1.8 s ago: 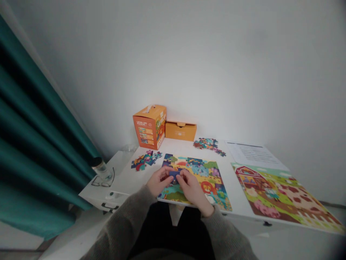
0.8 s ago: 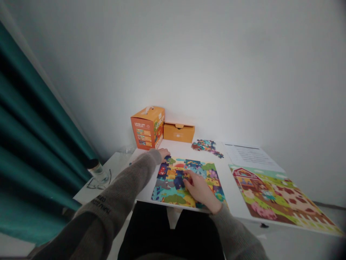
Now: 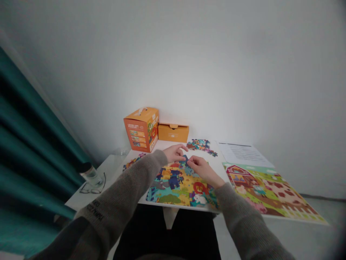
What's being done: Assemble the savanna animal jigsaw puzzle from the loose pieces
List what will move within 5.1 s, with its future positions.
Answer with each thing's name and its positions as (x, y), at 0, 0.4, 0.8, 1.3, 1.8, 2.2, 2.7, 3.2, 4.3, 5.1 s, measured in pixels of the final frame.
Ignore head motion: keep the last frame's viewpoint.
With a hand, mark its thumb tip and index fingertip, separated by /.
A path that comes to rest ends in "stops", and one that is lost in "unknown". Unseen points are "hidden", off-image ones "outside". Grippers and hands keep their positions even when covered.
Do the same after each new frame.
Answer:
dark teal corner puzzle piece: (185, 158) (203, 154) (207, 161) stops
left hand: (187, 161)/(187, 154) (201, 158)/(201, 157) (200, 165)/(201, 160) (208, 172)/(207, 162) (206, 167)/(206, 164) (205, 165)/(206, 164) (205, 166)/(207, 163) (203, 163)/(206, 162) (202, 163)/(205, 164) (205, 166)/(205, 164)
right hand: (188, 161)/(190, 166) (205, 157)/(206, 161) (209, 160)/(211, 165) (209, 160)/(209, 163) (211, 174)/(207, 169) (212, 177)/(208, 168) (212, 177)/(208, 168) (215, 175)/(210, 169) (212, 175)/(209, 171) (213, 174)/(206, 167)

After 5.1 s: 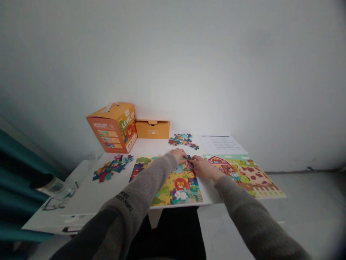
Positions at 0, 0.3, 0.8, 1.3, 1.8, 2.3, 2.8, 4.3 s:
left hand: (186, 161)/(186, 159) (186, 161)/(187, 159) (183, 156)/(186, 155) (174, 153)/(179, 152) (144, 164)/(147, 163) (129, 173)/(132, 172) (122, 172)/(127, 171) (127, 185)/(123, 178)
right hand: (194, 168)/(187, 163) (194, 168)/(187, 163) (197, 166)/(191, 160) (200, 171)/(192, 167) (196, 171)/(191, 168) (196, 172)/(192, 169) (195, 172)/(193, 168) (195, 172)/(194, 167)

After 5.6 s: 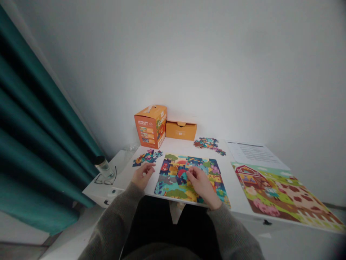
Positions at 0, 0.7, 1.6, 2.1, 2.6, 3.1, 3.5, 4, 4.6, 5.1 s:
red and teal puzzle piece: (183, 174) (166, 172) (169, 167) (166, 172) (162, 171) (162, 175) (161, 179) stops
left hand: (153, 169)/(155, 166) (156, 173)/(158, 167) (156, 173)/(159, 168) (158, 174)/(159, 167) (160, 175)/(161, 169) (157, 177)/(159, 173) (158, 187)/(159, 182) (158, 187)/(159, 182) (159, 186)/(162, 178) (165, 191)/(167, 181)
right hand: (187, 172)/(188, 177) (170, 169)/(170, 174) (174, 166)/(174, 168) (171, 169)/(173, 172) (167, 172)/(164, 167) (169, 174)/(166, 174) (167, 176)/(165, 172) (165, 180)/(166, 174) (172, 167)/(167, 166) (168, 172)/(163, 171)

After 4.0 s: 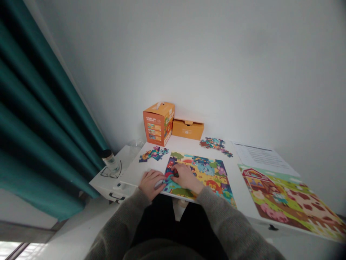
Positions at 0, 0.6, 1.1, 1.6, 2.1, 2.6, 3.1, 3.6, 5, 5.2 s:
navy and red puzzle piece: (172, 164) (172, 164) (171, 165) (171, 166) (171, 167) (172, 167) (173, 166) (176, 157) stops
left hand: (165, 184)/(166, 180) (166, 183)/(169, 175) (171, 188)/(174, 179) (170, 190)/(174, 180) (171, 190)/(175, 182) (170, 190)/(176, 182) (171, 190)/(176, 182) (165, 184)/(167, 180) (167, 190)/(167, 179) (166, 190)/(167, 180)
right hand: (172, 178)/(172, 172) (179, 165)/(174, 164) (175, 170)/(170, 168) (176, 168)/(166, 166) (172, 167)/(168, 166) (175, 171)/(167, 169) (176, 167)/(168, 167) (172, 179)/(169, 172) (181, 160)/(177, 159) (180, 160)/(177, 156)

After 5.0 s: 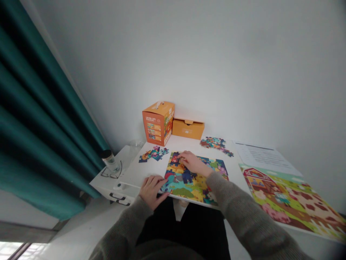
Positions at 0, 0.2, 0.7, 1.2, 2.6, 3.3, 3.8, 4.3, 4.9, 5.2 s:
navy and red puzzle piece: (176, 158) (176, 158) (175, 160) (174, 162) stops
left hand: (167, 191)/(168, 181) (167, 191)/(167, 181) (167, 191)/(168, 181) (167, 191)/(168, 181) (168, 191)/(168, 181) (168, 192)/(169, 182) (168, 193)/(172, 176) (167, 193)/(171, 178) (168, 192)/(170, 179) (149, 165)/(151, 160)
right hand: (181, 161)/(177, 160) (180, 160)/(177, 156) (175, 166)/(173, 159) (175, 168)/(173, 162) (172, 172)/(169, 163) (173, 170)/(170, 164) (175, 170)/(172, 164) stops

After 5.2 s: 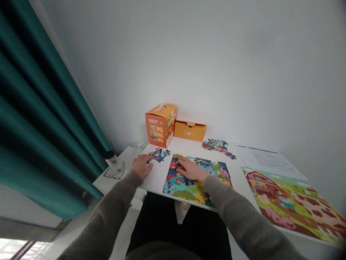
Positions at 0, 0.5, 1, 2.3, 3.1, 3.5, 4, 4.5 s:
yellow and blue puzzle piece: (145, 161) (145, 162) (155, 160) (155, 171) stops
left hand: (151, 166)/(153, 161) (145, 166)/(146, 163) (152, 159)/(152, 162) (149, 162)/(152, 155) (159, 159)/(158, 151) (154, 159)/(153, 151) (151, 160)/(151, 158) (152, 158)/(151, 157)
right hand: (177, 170)/(176, 165) (175, 168)/(174, 162) (162, 164)/(160, 160) (162, 168)/(163, 169) (166, 167)/(163, 165) (165, 167)/(163, 165) (170, 160)/(168, 160) (197, 160)/(194, 161)

